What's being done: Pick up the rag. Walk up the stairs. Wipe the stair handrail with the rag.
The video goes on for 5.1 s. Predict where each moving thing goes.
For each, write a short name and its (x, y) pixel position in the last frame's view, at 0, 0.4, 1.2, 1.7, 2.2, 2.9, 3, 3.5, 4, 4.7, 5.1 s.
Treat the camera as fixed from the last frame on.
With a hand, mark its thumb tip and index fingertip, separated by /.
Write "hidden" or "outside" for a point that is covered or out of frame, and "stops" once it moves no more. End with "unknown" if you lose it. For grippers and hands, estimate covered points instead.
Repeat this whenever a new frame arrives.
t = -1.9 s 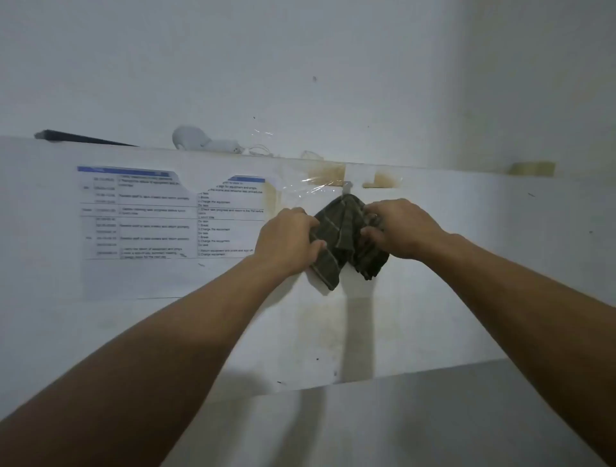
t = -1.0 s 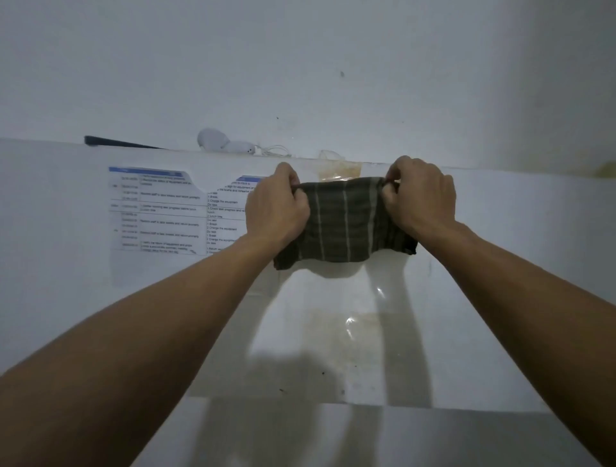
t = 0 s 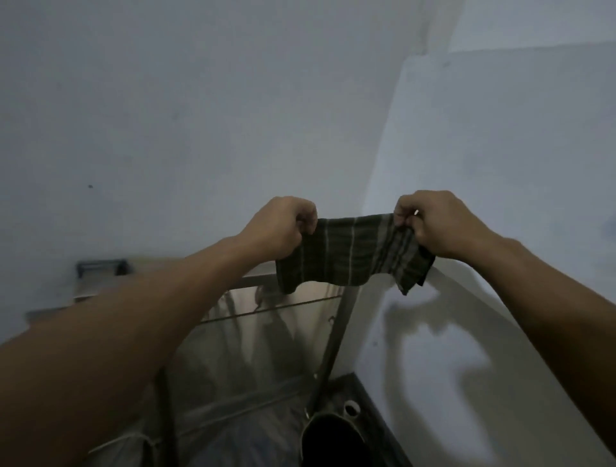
green striped rag: (351, 251) (209, 263) outside hidden hidden hidden hidden hidden hidden hidden hidden
left hand: (293, 228)/(311, 233) (142, 261)/(160, 253) unknown
right hand: (414, 220)/(400, 226) (253, 229)/(241, 231) outside unknown

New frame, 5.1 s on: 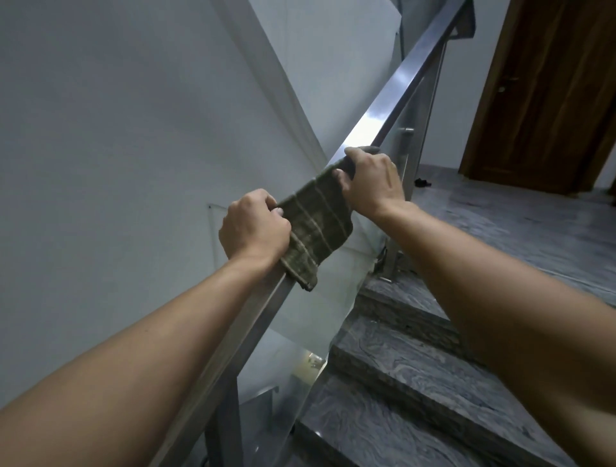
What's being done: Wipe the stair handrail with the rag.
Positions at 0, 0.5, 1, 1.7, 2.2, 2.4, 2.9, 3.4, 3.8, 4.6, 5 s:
green striped rag: (319, 216) (322, 215) (317, 210) (315, 209) (312, 217) (303, 228) (266, 283) (218, 356) (160, 443) outside outside
left hand: (277, 207)/(278, 208) (304, 221)/(296, 204) (320, 231)/(296, 199) (319, 238)/(285, 208) (314, 248)/(283, 214) (306, 261)/(274, 227) (266, 326)/(229, 286) (220, 401)/(172, 359) outside/(102, 457) outside outside
right hand: (337, 167)/(345, 165) (319, 184)/(319, 170) (318, 200)/(307, 171) (336, 207)/(314, 173) (332, 213)/(313, 179) (326, 226)/(306, 191) (294, 285)/(270, 240) (254, 356)/(226, 300) (200, 450)/(174, 371) outside outside

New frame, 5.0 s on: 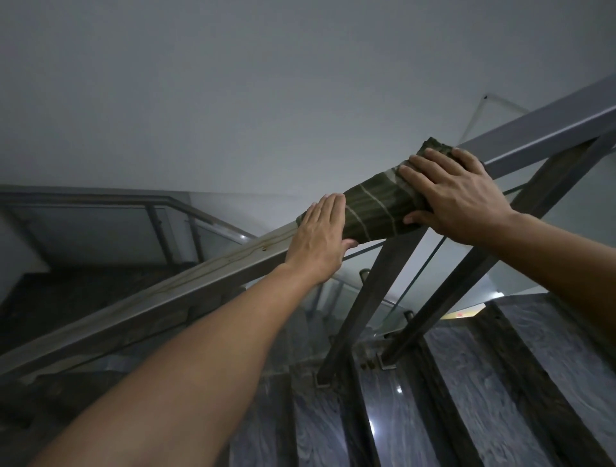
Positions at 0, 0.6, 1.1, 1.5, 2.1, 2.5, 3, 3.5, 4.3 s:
green striped rag: (377, 204) (323, 229) (288, 245) (255, 260) (190, 289) (147, 307) (105, 326) (57, 346) outside
left hand: (356, 237)/(339, 191) (302, 262)/(289, 209) (264, 277)/(256, 227) (233, 290)/(224, 240) (173, 316)/(163, 270) (135, 332)/(123, 288) (86, 351)/(83, 306) (45, 369)/(35, 328) outside
right hand: (403, 220)/(403, 167) (339, 245)/(345, 190) (302, 262)/(297, 212) (266, 273)/(262, 226) (199, 302)/(200, 260) (152, 320)/(157, 281) (108, 338)/(115, 301) (56, 359)/(65, 324) outside

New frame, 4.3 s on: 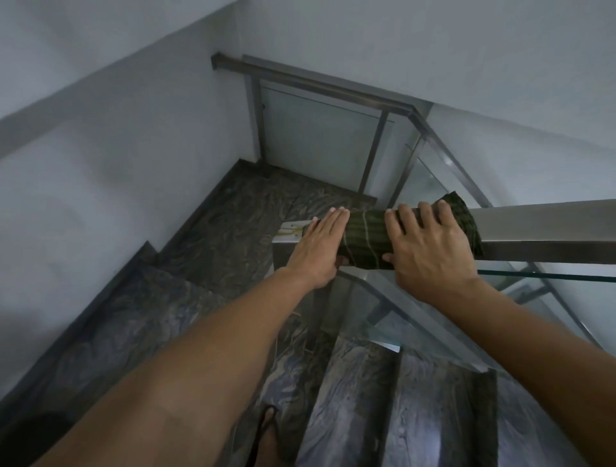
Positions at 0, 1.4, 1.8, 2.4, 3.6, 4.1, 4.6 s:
green striped rag: (372, 237) (296, 238) (289, 239) (286, 241) (276, 262) (247, 271) (269, 225)
left hand: (336, 256)/(343, 205) (285, 254)/(278, 221) (278, 263)/(281, 227) (278, 264)/(286, 234) (267, 277)/(280, 264) (250, 258)/(254, 264) (278, 205)/(275, 206)
right hand: (385, 255)/(400, 213) (290, 252)/(297, 220) (285, 248)/(288, 218) (284, 256)/(282, 220) (270, 262)/(281, 248) (234, 285)/(246, 279) (263, 243)/(268, 251)

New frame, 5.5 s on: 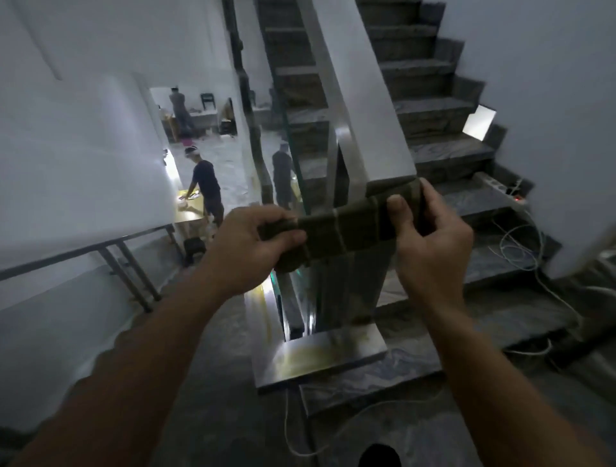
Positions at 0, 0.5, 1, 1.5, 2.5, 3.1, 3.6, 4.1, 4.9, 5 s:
green striped rag: (345, 229) (321, 250) (320, 322) (312, 339) (316, 332) (307, 347) (312, 357) (305, 361) (322, 355) (315, 356)
left hand: (300, 236)/(307, 231) (282, 248)/(288, 244) (288, 318)/(290, 319) (282, 330)/(286, 327) (276, 321)/(285, 312) (264, 343)/(271, 331) (297, 382)/(292, 337) (285, 379)/(280, 328) (287, 378)/(287, 330) (285, 383)/(286, 331)
right hand: (394, 198)/(397, 181) (360, 222)/(378, 218) (348, 306)/(364, 303) (343, 324)/(377, 320) (361, 314)/(376, 330) (343, 346)/(353, 340) (336, 343)/(367, 323) (330, 369)/(342, 325) (383, 385)/(371, 335) (372, 377)/(361, 332)

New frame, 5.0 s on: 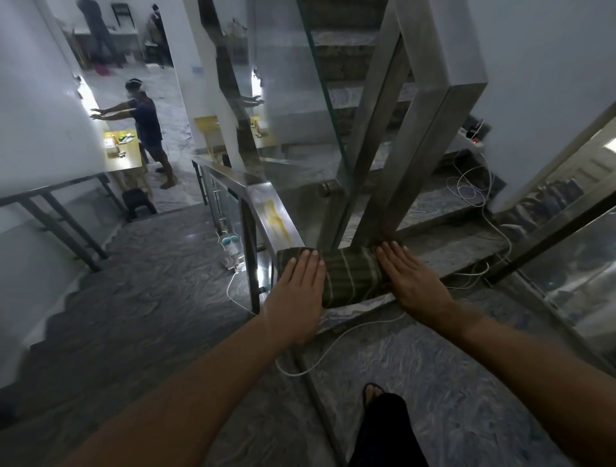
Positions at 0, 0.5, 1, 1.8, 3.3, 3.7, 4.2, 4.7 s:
green striped rag: (346, 275) (315, 277) (300, 276) (285, 227) (296, 311) (347, 272) (378, 279) (442, 307)
left hand: (327, 298)/(322, 254) (300, 284)/(299, 240) (296, 257)/(288, 224) (280, 212)/(283, 186) (282, 308)/(290, 311) (333, 290)/(334, 269) (361, 331)/(360, 285) (423, 317)/(423, 301)
right hand: (393, 289)/(383, 252) (347, 295)/(339, 258) (310, 295)/(322, 271) (264, 295)/(290, 254) (324, 339)/(302, 311) (376, 268)/(370, 257) (392, 268)/(387, 245) (461, 302)/(452, 291)

